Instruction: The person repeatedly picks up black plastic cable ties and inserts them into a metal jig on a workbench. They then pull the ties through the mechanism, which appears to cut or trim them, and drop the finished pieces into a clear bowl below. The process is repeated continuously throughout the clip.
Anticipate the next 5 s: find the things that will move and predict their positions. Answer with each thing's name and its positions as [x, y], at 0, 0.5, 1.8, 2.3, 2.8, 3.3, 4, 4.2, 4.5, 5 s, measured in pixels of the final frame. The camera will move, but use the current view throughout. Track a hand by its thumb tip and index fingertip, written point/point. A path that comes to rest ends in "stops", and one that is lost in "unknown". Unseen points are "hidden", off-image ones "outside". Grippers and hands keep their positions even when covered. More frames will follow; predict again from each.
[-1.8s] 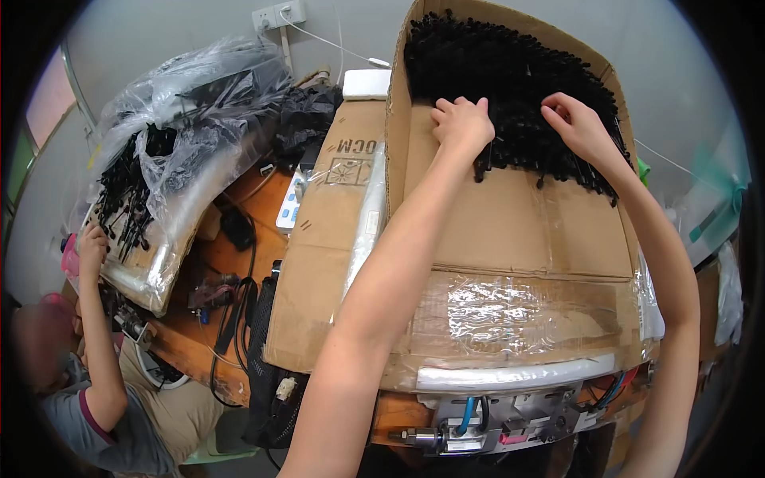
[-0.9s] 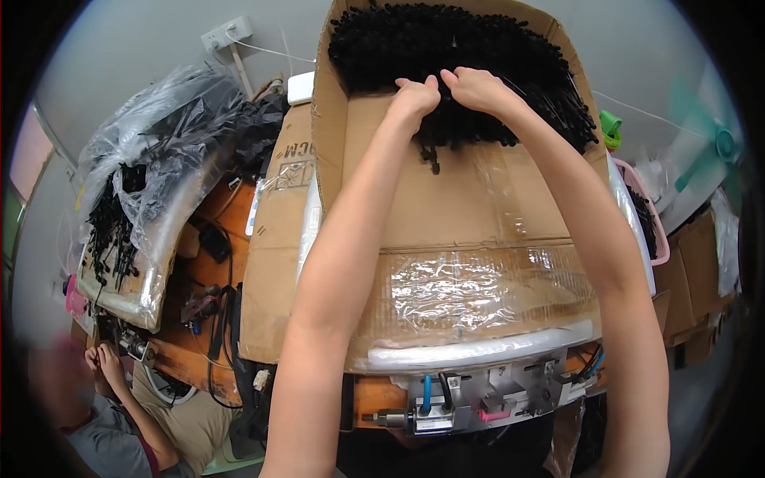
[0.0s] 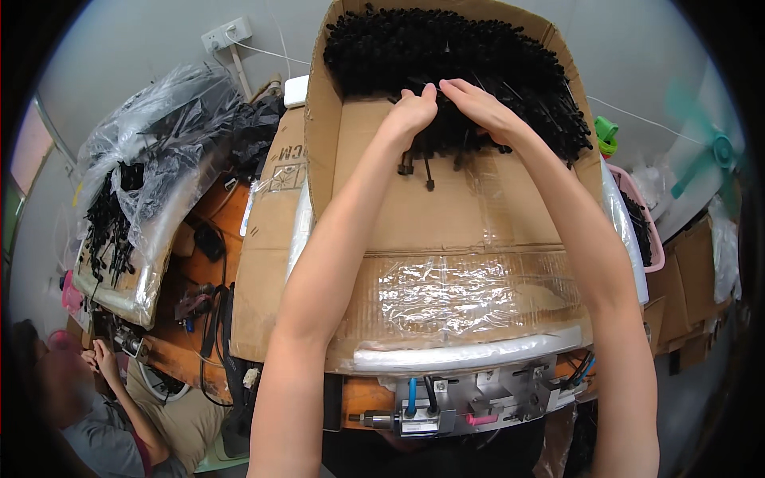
bunch of black cable ties: [445, 131] [407, 145] [480, 201] [473, 203] stops
black cable tie: hidden hidden [463, 326] [463, 326] [463, 326] [463, 326] [470, 320] [431, 308] [419, 325] [483, 397]
black cable tie: hidden hidden hidden hidden hidden hidden hidden hidden [580, 275] [658, 348]
left hand: [433, 83]/[400, 91] [398, 101]/[400, 113] [509, 434]/[504, 427] [454, 403]/[457, 383] [486, 454]/[495, 439] outside [479, 327]/[471, 315] [442, 345]/[442, 332] [418, 369]/[421, 357] [466, 435]/[485, 406]
right hand: [440, 83]/[445, 84] [408, 101]/[416, 92] [568, 201]/[552, 184] [573, 432]/[560, 431] [434, 463]/[430, 456] [448, 464]/[439, 455] [481, 292]/[492, 288] [480, 288]/[490, 283] [570, 276]/[570, 263] [637, 371]/[647, 348]

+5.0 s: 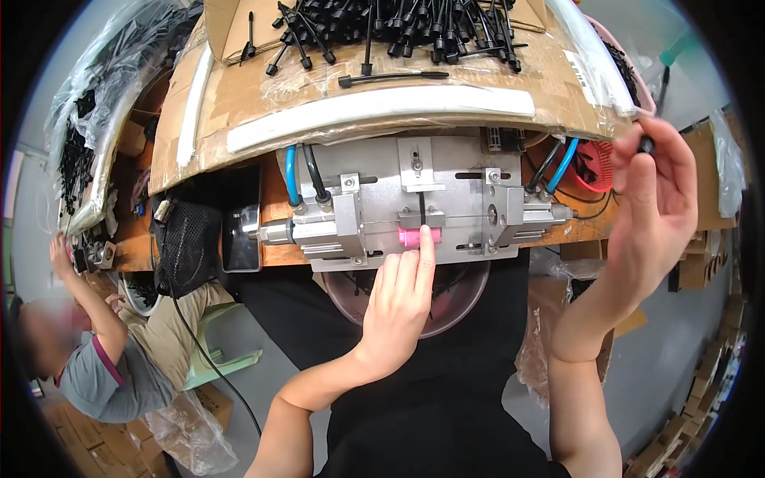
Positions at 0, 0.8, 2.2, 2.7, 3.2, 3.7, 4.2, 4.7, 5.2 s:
black cable tie: [657, 108] [421, 235] hidden hidden hidden hidden hidden hidden hidden
black cable tie: hidden hidden [333, 59] [294, 80] [423, 217] [426, 240] hidden hidden hidden
black cable tie: hidden hidden [417, 41] outside [616, 17] [447, 235] [427, 239] hidden hidden
black cable tie: hidden hidden hidden hidden [336, 75] [336, 75] [304, 89] [269, 107] [422, 215]
black cable tie: hidden hidden hidden hidden hidden hidden hidden [275, 65] outside
left hand: [415, 281]/[425, 229] [339, 90]/[354, 83] [328, 116]/[335, 95] [309, 131]/[289, 49] [422, 280]/[422, 235] [406, 286]/[402, 222] [386, 87]/[359, 60] [263, 140]/[261, 124] [414, 287]/[421, 238]
right hand: [635, 144]/[640, 114] [421, 285]/[422, 240] [420, 51]/[414, 35] outside [676, 66]/[644, 28] [442, 287]/[446, 243] [428, 284]/[427, 228] [303, 76]/[308, 60] outside

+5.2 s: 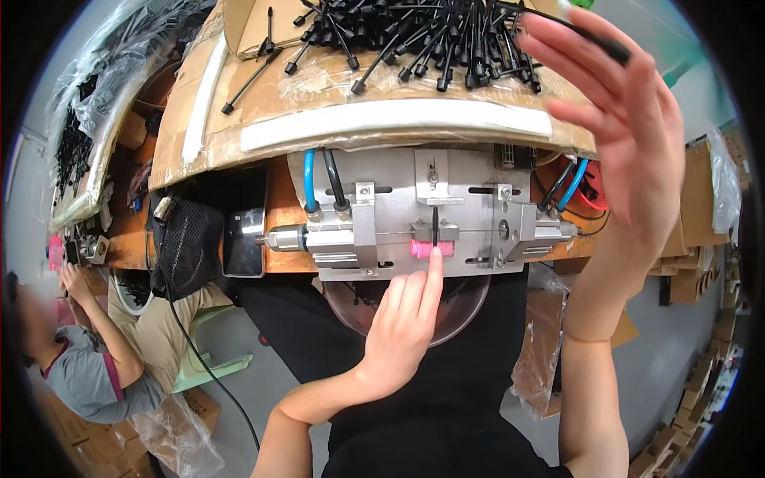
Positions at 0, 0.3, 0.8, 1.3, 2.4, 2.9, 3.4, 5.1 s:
black cable tie: [574, 29] [641, 149] [433, 242] hidden hidden hidden hidden hidden
black cable tie: [380, 60] [380, 60] [376, 68] [439, 233] hidden hidden hidden hidden
black cable tie: hidden hidden [446, 60] [430, 78] [439, 242] hidden hidden hidden
black cable tie: [251, 81] [251, 81] [251, 81] [251, 81] [280, 116] [440, 229] hidden hidden
black cable tie: hidden hidden hidden hidden hidden [551, 62] [439, 249] hidden
left hand: [423, 298]/[435, 250] [424, 292]/[441, 245] [367, 104]/[369, 91] [430, 302]/[440, 248] [291, 204]/[285, 147] [422, 294]/[438, 245] [344, 62]/[343, 35] [323, 116]/[334, 105]
right hand: [646, 47]/[576, 5] [618, 198]/[635, 165] [429, 292]/[433, 249] [450, 72]/[438, 63] [457, 216]/[444, 170] [549, 96]/[540, 61] [428, 298]/[437, 254] [521, 55]/[510, 31]

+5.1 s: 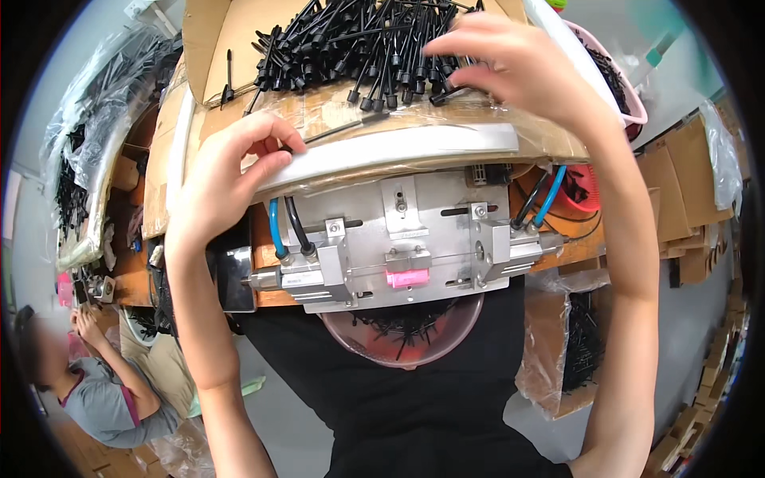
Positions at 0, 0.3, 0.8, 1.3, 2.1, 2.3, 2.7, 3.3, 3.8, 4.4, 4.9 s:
black cable tie: [341, 128] [362, 194] [417, 252] hidden hidden hidden hidden hidden hidden hidden hidden
black cable tie: hidden hidden [628, 40] [428, 270] [412, 278] hidden hidden hidden hidden hidden hidden
black cable tie: hidden hidden hidden hidden [348, 187] [418, 259] [416, 253] [403, 279] [403, 279] [403, 279] hidden
black cable tie: hidden hidden hidden hidden [385, 92] [419, 87] [570, 91] [416, 272] [418, 265] [417, 273] hidden
black cable tie: hidden hidden hidden hidden hidden hidden [292, 198] [294, 196] [289, 204] [296, 136] [415, 254]
black cable tie: hidden hidden hidden hidden hidden hidden hidden hidden hidden [435, 95] [599, 32]
left hand: [286, 158]/[295, 146] [345, 275]/[355, 256] [418, 315]/[419, 272] [371, 196]/[380, 161] [355, 278]/[353, 210] [419, 328]/[419, 281] [415, 320]/[417, 270] [292, 242]/[280, 222] [285, 226]/[277, 219] [276, 202]/[286, 164] [413, 314]/[419, 267]
right hand: [488, 59]/[472, 34] outside [668, 96]/[647, 62] [428, 318]/[430, 282] [398, 88]/[385, 75] outside [551, 180]/[558, 124] [411, 317]/[415, 278] [414, 317]/[416, 277] [443, 95]/[427, 87] [653, 61]/[620, 37]

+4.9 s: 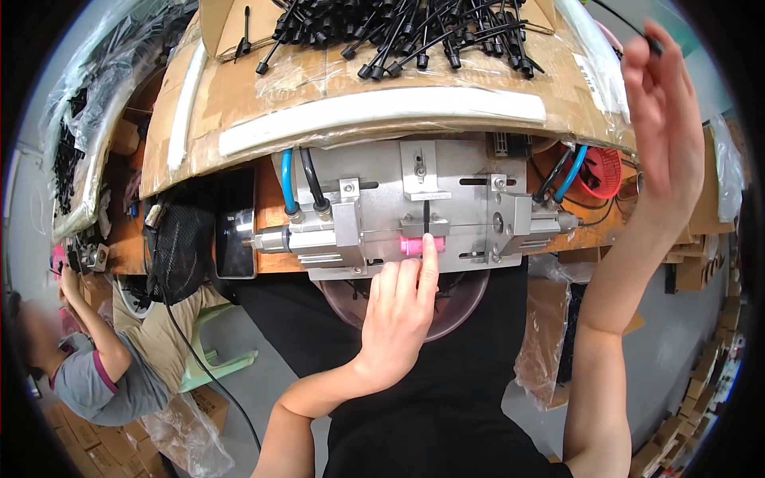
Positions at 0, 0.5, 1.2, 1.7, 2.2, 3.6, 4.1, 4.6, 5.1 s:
black cable tie: [622, 20] [428, 256] hidden hidden hidden hidden hidden hidden hidden
black cable tie: [382, 48] [371, 63] [356, 67] [421, 235] [430, 226] hidden hidden hidden hidden
black cable tie: hidden hidden [530, 27] [545, 6] [618, 149] hidden hidden hidden hidden
black cable tie: hidden hidden hidden hidden hidden [604, 7] [434, 245] [420, 256] hidden
black cable tie: hidden hidden hidden hidden hidden hidden hidden [396, 143] [427, 223]
left hand: [419, 287]/[429, 237] [370, 80]/[373, 57] [321, 105]/[327, 90] [417, 307]/[426, 259] [420, 290]/[431, 240] [423, 293]/[432, 244] [383, 71]/[425, 21] [382, 251]/[404, 170] [420, 293]/[430, 238]
right hand: [670, 53]/[640, 28] [423, 294]/[429, 255] [567, 36]/[563, 15] [552, 3]/outside [592, 249]/[613, 213] [619, 9]/[605, 5] [429, 294]/[433, 253] [494, 107]/[467, 78] [529, 202]/[537, 139]

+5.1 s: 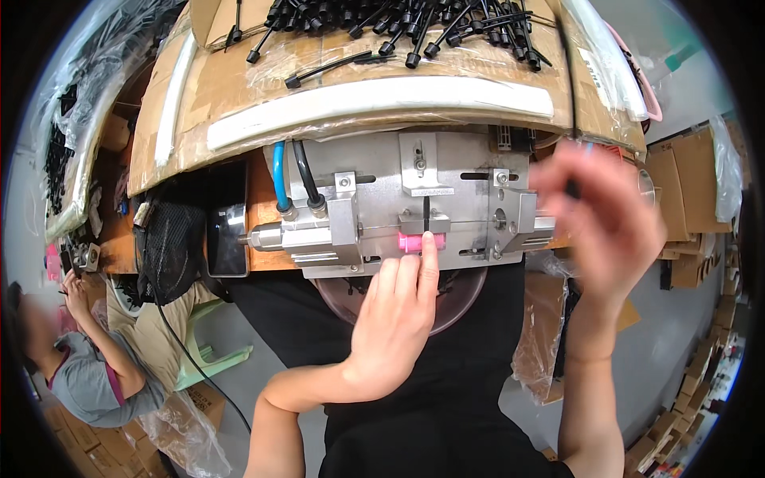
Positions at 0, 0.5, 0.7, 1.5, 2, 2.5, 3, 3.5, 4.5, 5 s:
black cable tie: [571, 96] [422, 235] [425, 243] hidden hidden hidden hidden hidden hidden hidden
black cable tie: [422, 36] [430, 34] [384, 104] hidden hidden hidden hidden hidden hidden hidden
black cable tie: hidden hidden hidden [497, 259] [428, 235] [428, 242] hidden hidden hidden hidden
black cable tie: hidden hidden hidden hidden [344, 45] [316, 89] [428, 217] hidden hidden hidden
black cable tie: hidden hidden hidden hidden hidden [428, 24] [640, 74] [426, 236] hidden hidden
black cable tie: hidden hidden hidden hidden [403, 38] [403, 38] [403, 38] [398, 35] [426, 219] hidden
left hand: [419, 290]/[430, 234] [398, 83]/[422, 46] [381, 234]/[398, 151] [403, 249]/[434, 199] [337, 47]/[344, 32] [346, 182]/[337, 151] [414, 288]/[429, 236] [395, 56]/[391, 49] [420, 286]/[430, 239] [442, 63]/[438, 46]
right hand: [538, 199]/[549, 133] [412, 287]/[421, 242] [444, 256]/[429, 210] [472, 285]/[484, 265] [427, 288]/[422, 247] [433, 22]/[430, 3] [687, 142]/[662, 96] [425, 290]/[429, 252] unknown

